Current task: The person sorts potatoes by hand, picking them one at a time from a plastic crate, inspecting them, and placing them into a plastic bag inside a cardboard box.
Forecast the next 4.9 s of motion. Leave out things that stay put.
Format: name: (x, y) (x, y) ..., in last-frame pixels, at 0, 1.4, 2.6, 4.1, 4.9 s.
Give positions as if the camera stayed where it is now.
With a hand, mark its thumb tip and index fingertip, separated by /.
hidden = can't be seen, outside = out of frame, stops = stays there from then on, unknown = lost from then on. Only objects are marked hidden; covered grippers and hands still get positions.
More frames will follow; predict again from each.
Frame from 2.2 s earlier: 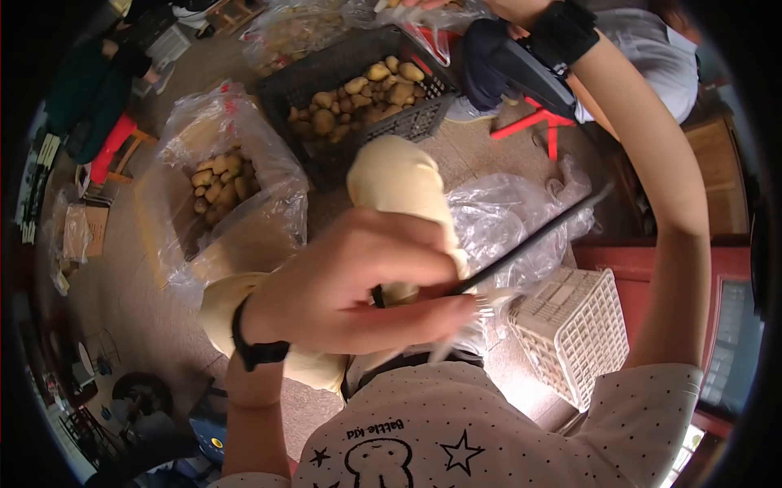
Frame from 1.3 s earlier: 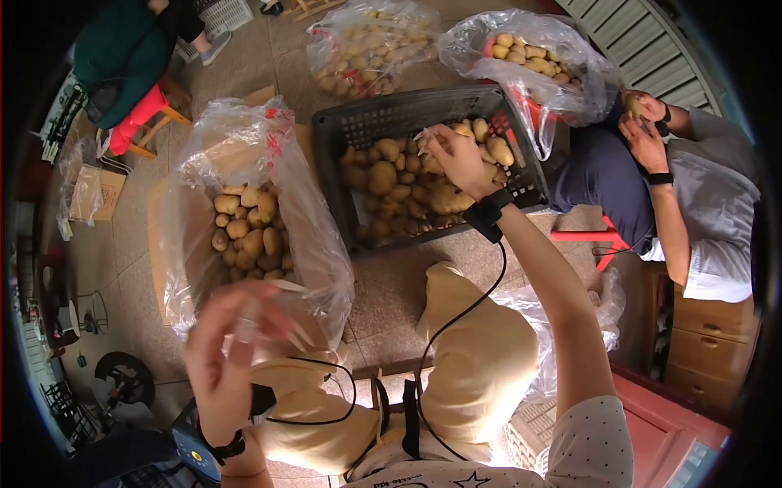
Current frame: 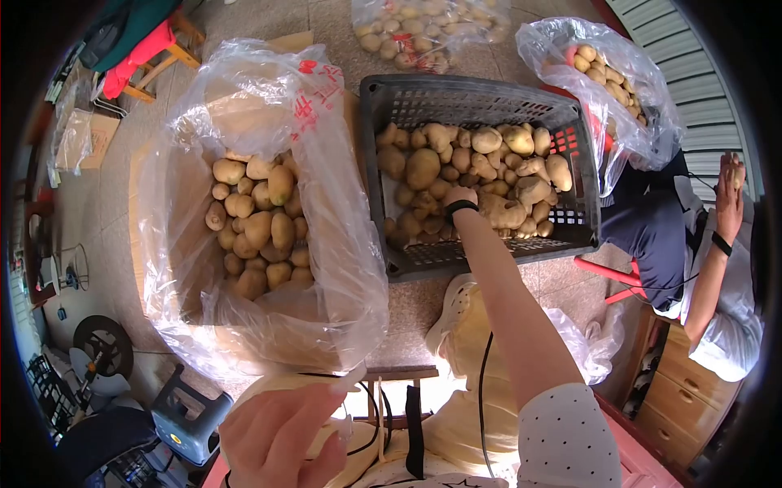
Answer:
left hand: (328, 431)/(325, 394) (322, 437)/(330, 415) (413, 387)/(366, 276) (257, 310)/(233, 293) (507, 478)/(525, 443)
right hand: (450, 200)/(453, 198) (449, 196)/(451, 188) (458, 288)/(403, 282) (422, 277)/(366, 303) (565, 176)/(516, 148)

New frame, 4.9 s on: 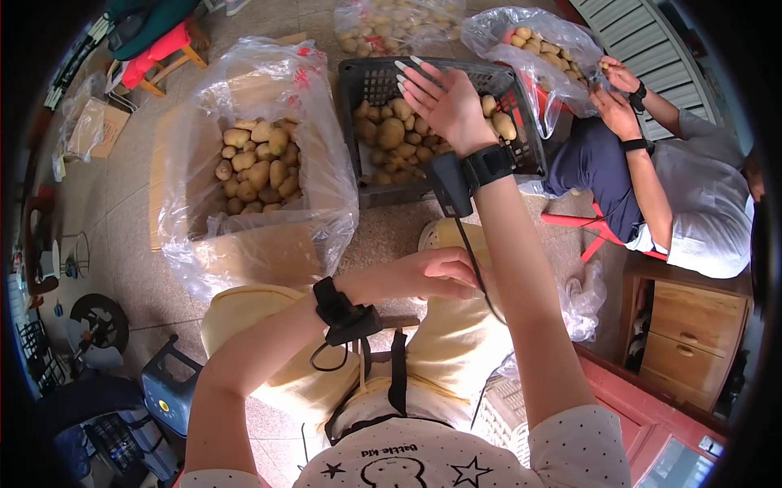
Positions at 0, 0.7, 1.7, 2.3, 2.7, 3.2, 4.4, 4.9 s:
very large oblong potato: (457, 160) (457, 160) (457, 160) (457, 160) (444, 162) (444, 160) (388, 108) (392, 111)
left hand: (468, 300)/(482, 278) (430, 283)/(417, 266) (407, 253)/(410, 219) (398, 259)/(399, 230) (407, 241)/(399, 207) (352, 183)/(347, 150) (314, 363)/(306, 376) (483, 379)/(519, 390)
right hand: (450, 70)/(420, 64) (505, 76)/(482, 78) (456, 110)/(458, 111) (446, 133)/(452, 129) (443, 170)/(445, 144) (445, 166)/(442, 146) (413, 78)/(407, 116) (424, 81)/(407, 117)

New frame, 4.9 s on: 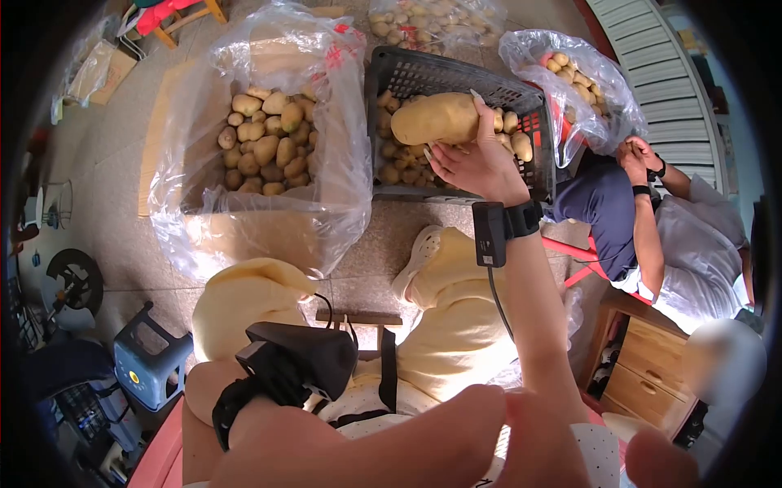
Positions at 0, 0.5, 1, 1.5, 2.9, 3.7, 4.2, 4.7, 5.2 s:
very large oblong potato: (435, 120) (442, 121) (391, 129) (351, 140) (314, 149) (276, 179) stops
left hand: (551, 446)/(579, 456) (411, 328)/(428, 304) (389, 145)/(380, 113) (346, 114)/(336, 124) (334, 200)/(335, 93) (276, 198)/(272, 157) (395, 187)/(358, 198) (397, 215)/(361, 217) (383, 216)/(355, 218)
right hand: (478, 99)/(445, 127) (492, 109)/(440, 137) (445, 112)/(399, 144) (367, 185)/(395, 103) (367, 158)/(345, 180) (438, 111)/(415, 113) (474, 131)/(465, 158) (521, 158)/(523, 164) (497, 172)/(512, 165)

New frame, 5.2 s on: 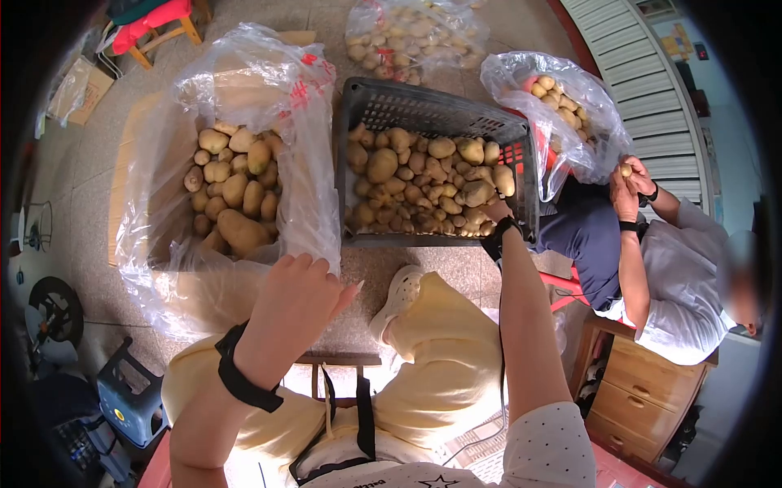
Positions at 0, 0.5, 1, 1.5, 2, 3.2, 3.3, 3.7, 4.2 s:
smooth yellow oval potato: hidden hidden hidden (460, 202) (395, 148) (372, 224) (374, 232) (359, 252) (351, 257)
left hand: (350, 295)/(320, 297) (343, 287)/(321, 280) (346, 286)/(327, 281) (355, 282)/(338, 276) (341, 237)/(323, 178) (294, 251)/(284, 191) (314, 268)/(306, 204) (345, 300)/(336, 223) (368, 305)/(361, 223)
right hand: (477, 209)/(493, 200) (472, 202)/(481, 205) (460, 213)/(472, 211) (452, 202)/(466, 205) (404, 138)/(396, 149) (395, 213)/(365, 226) (392, 222)/(363, 234) (371, 229)/(348, 244) (376, 243)/(330, 255)

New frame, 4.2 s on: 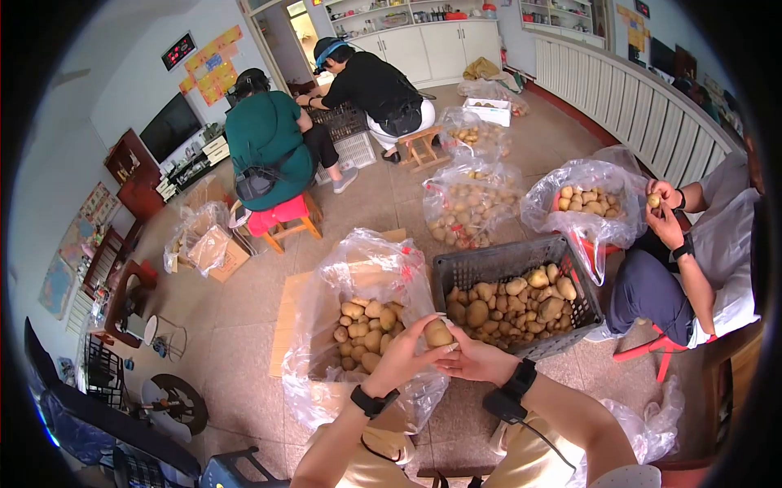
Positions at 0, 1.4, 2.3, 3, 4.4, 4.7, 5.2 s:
left hand: (446, 350)/(438, 315) (434, 351)/(434, 332) (369, 316)/(363, 318) (450, 411)/(444, 392) (407, 423)/(389, 403) (430, 413)/(412, 395) (431, 380)/(436, 373)
right hand: (448, 325)/(430, 340) (443, 327)/(422, 356) (451, 342)/(448, 349) (460, 376)/(455, 370) (458, 375)/(454, 367) (458, 375)/(455, 368) (520, 311)/(525, 313)

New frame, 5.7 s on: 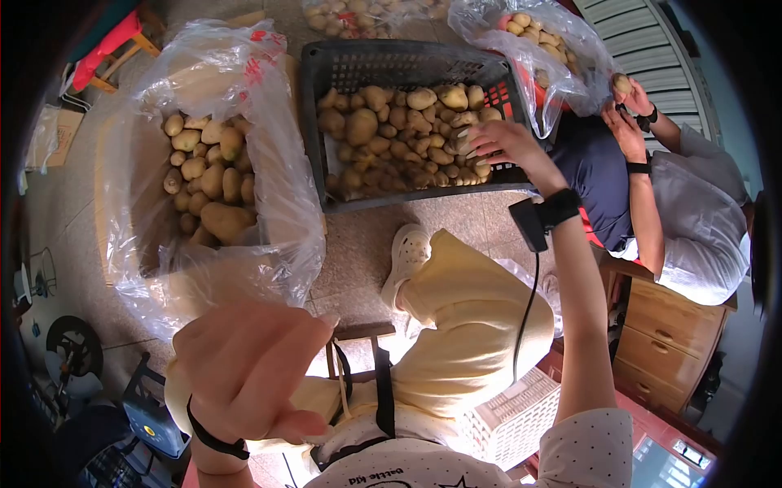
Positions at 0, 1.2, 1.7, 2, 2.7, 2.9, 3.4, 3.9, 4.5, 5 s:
round golden potato: hidden hidden hidden (457, 138) (314, 215) (294, 220) (276, 231) (246, 227) hidden hidden
left hand: (358, 429)/(310, 318) (341, 332)/(298, 262) (317, 328)/(271, 270) (303, 298)/(285, 246) (309, 266)/(290, 186) (309, 277)/(286, 187) (283, 264)/(270, 205) (271, 251)/(244, 189) (355, 284)/(348, 221) (494, 354)/(486, 322)
right hand: (486, 128)/(472, 133) (473, 167)/(480, 157) (470, 167)/(479, 156) (449, 129)/(459, 134) (343, 175)/(295, 205) (324, 174)/(274, 210) (283, 242)/(281, 230) (288, 227)/(287, 240) (387, 123)/(368, 105) (429, 66)/(414, 16)

